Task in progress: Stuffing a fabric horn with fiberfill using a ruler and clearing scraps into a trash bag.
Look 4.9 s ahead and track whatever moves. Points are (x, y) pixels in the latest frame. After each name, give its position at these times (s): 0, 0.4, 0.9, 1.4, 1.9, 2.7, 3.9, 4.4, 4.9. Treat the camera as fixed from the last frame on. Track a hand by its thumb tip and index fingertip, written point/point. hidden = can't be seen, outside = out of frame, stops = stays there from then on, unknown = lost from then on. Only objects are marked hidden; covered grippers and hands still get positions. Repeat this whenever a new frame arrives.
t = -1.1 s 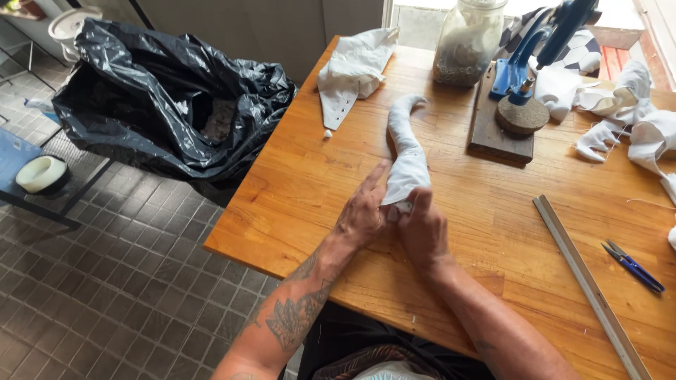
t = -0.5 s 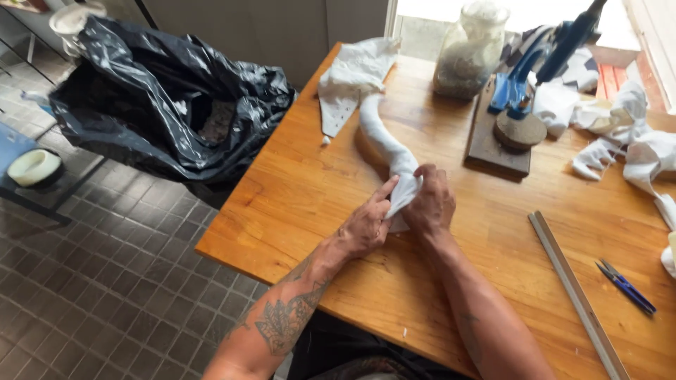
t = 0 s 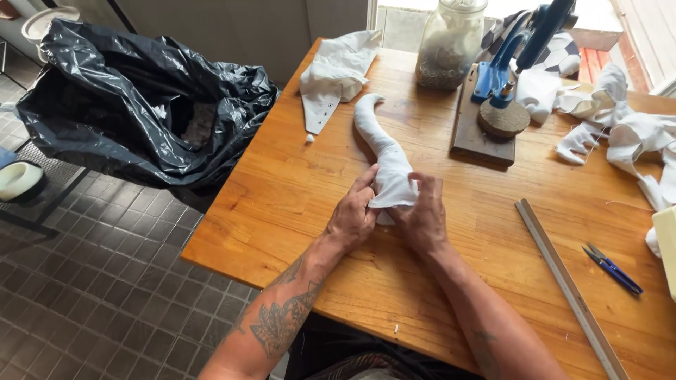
left hand: (384, 199)/(369, 205) (407, 212)/(383, 179) (397, 176)/(403, 170) (397, 173)/(401, 170) (397, 196)/(402, 171) (389, 164)/(394, 166) (370, 186)/(372, 179) (367, 201)/(366, 196) (358, 202)/(361, 200)
right hand: (390, 203)/(412, 176) (414, 201)/(422, 189) (405, 210)/(411, 213) (410, 206)/(418, 214) (413, 209)/(426, 192) (403, 219)/(415, 219) (365, 261)/(352, 254) (385, 210)/(392, 204) (395, 199)/(382, 177)

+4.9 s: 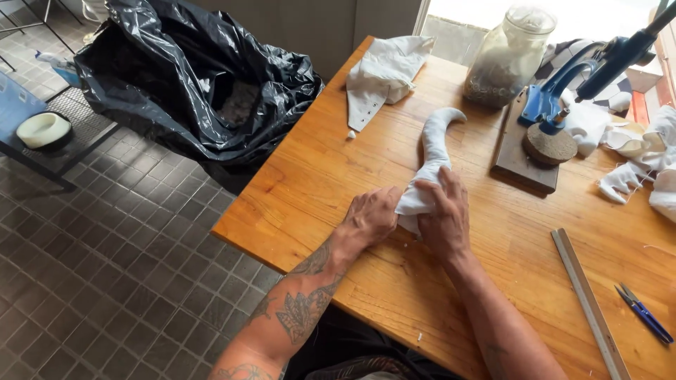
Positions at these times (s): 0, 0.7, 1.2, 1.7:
right hand: (429, 209)/(420, 184) (438, 193)/(439, 174) (417, 209)/(417, 175) (417, 190)/(420, 174)

